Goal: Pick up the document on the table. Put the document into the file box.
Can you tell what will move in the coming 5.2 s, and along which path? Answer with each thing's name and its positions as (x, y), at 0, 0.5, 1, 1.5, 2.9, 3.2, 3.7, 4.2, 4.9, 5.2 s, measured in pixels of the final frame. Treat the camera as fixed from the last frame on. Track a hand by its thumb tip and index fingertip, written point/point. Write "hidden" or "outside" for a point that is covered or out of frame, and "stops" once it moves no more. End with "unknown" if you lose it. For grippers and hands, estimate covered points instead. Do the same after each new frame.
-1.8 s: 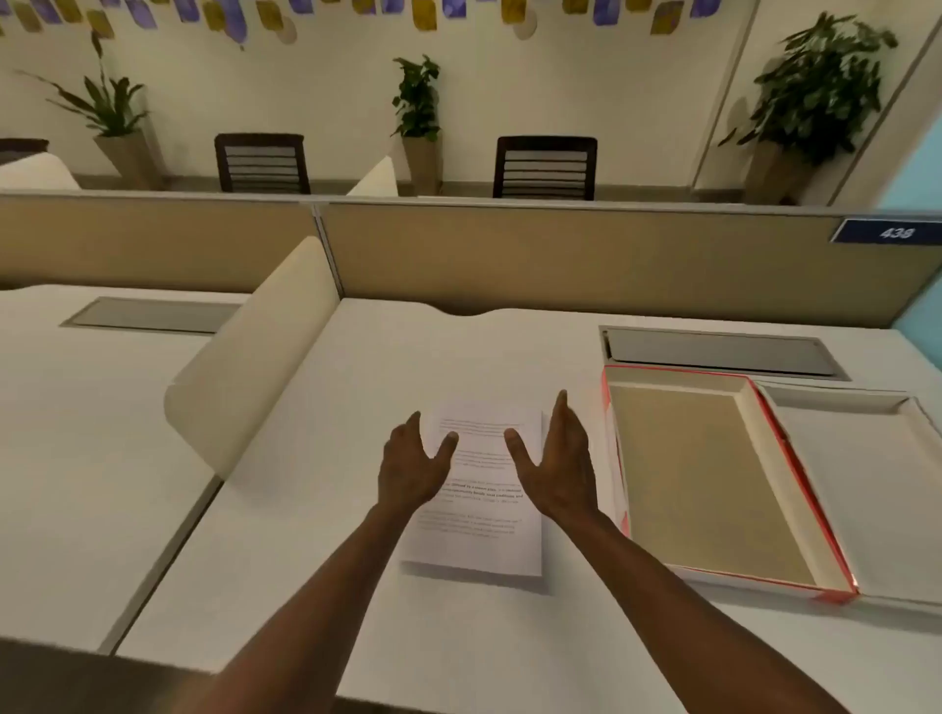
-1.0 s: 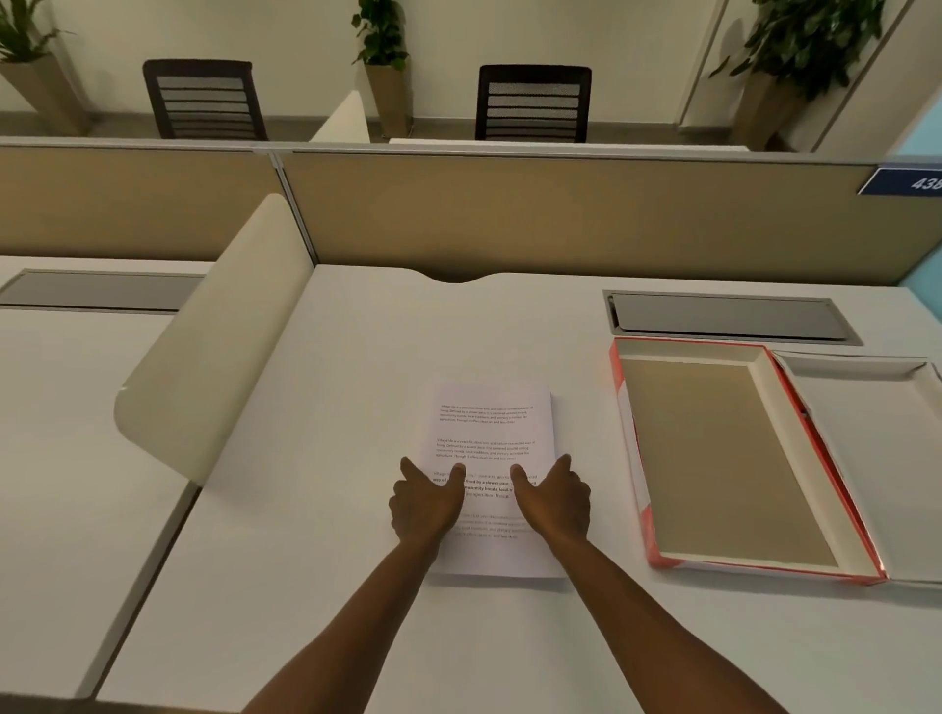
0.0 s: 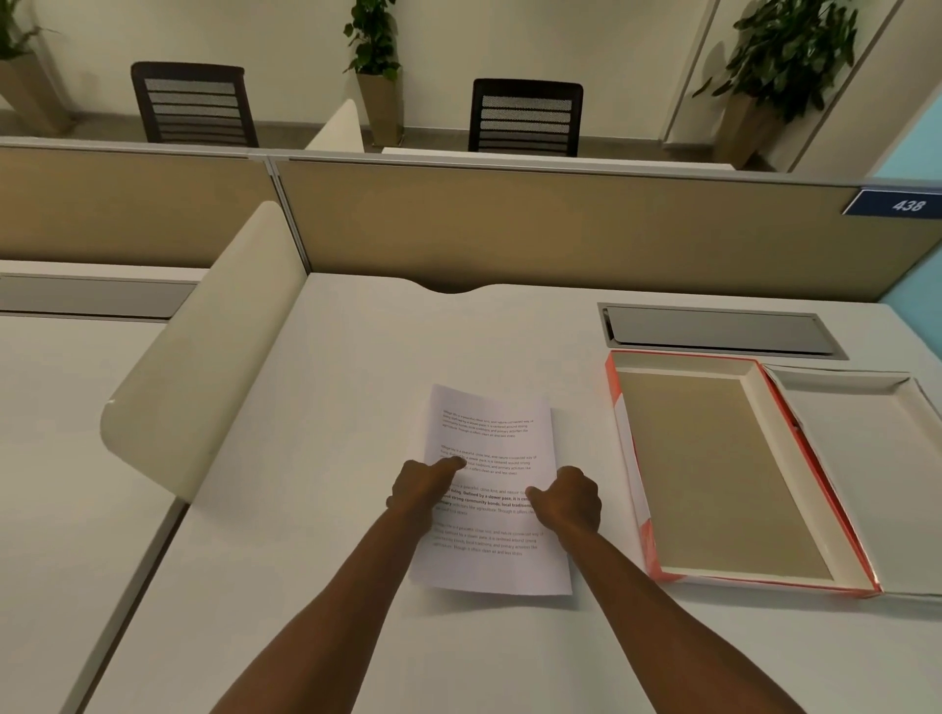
stack of printed white paper: (492, 487) (492, 487) (502, 470) (503, 418) (509, 427) (504, 428) (502, 427) (566, 403) (821, 442) outside
left hand: (468, 457)/(441, 471) (469, 454)/(460, 468) (462, 453)/(472, 451) (455, 425)/(462, 412) (461, 434)/(442, 405) (445, 437)/(435, 416) (445, 422)/(444, 410) (512, 369)/(503, 366) (797, 402)/(763, 394) (914, 428)/(873, 415)
right hand: (529, 486)/(556, 485) (528, 486)/(547, 490) (555, 424)/(552, 436) (557, 399)/(554, 381) (545, 447)/(567, 413) (552, 453)/(571, 425) (556, 444)/(564, 434) (633, 403)/(633, 397) (908, 418)/(867, 444) outside

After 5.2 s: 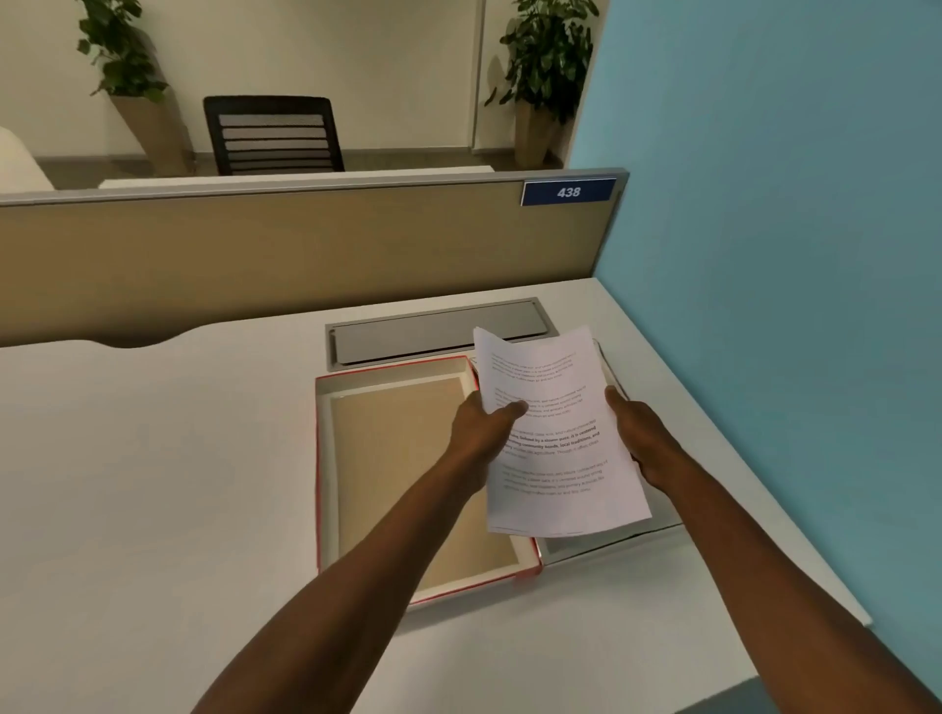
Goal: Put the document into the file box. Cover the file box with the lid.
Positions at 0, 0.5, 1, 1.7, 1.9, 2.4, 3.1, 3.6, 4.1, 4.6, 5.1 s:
stack of printed white paper: (555, 431) (588, 429) (580, 428) (576, 431) stops
orange-edged box lid: (412, 471) (412, 471) (412, 471) (412, 471) (412, 471) (412, 471) (412, 471) (412, 471) (414, 471) (400, 463) (453, 421)
left hand: (522, 406)/(507, 398) (566, 401)/(538, 404) (561, 384)/(517, 399) (563, 405)/(512, 411) (559, 407)/(509, 415) (567, 413)/(512, 412) (547, 438)/(507, 412) (348, 495)/(312, 489) (290, 479)/(319, 495) (269, 461)/(322, 474) (439, 449)/(458, 482)
right hand: (606, 393)/(587, 416) (617, 398)/(614, 420) (610, 409)/(621, 409) (617, 420)/(626, 422) (612, 423)/(626, 419) (607, 428)/(622, 412) (575, 434)/(586, 415) (394, 534)/(404, 496) (331, 500)/(363, 464) (305, 470)/(321, 441) (447, 407)/(462, 373)

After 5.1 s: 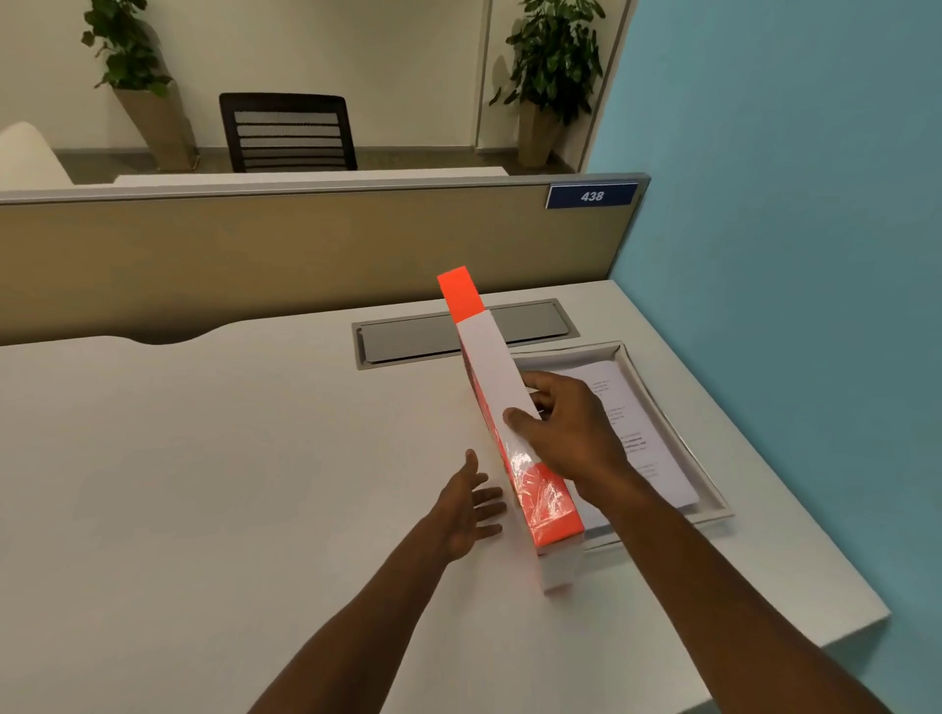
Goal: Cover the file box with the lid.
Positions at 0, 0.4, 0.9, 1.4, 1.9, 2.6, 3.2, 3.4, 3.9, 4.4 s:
orange-edged box lid: (508, 420) (558, 423) (606, 420) (626, 414) (625, 417) (616, 430) (610, 431) stops
left hand: (480, 447)/(494, 479) (533, 446)/(520, 472) (529, 434)/(514, 450) (553, 427)/(540, 426) (573, 431)/(548, 403) (564, 455)/(537, 426) (552, 420)/(522, 398) (553, 420)/(525, 396) (547, 430)/(519, 404) (547, 436)/(523, 413)
right hand: (507, 406)/(517, 373) (604, 382)/(603, 357) (673, 393)/(681, 373) (706, 396)/(706, 383) (696, 419)/(697, 409) (682, 433)/(688, 422) (683, 435)/(688, 421) (682, 436)/(687, 422) (680, 440)/(684, 423) (679, 447)/(687, 427)

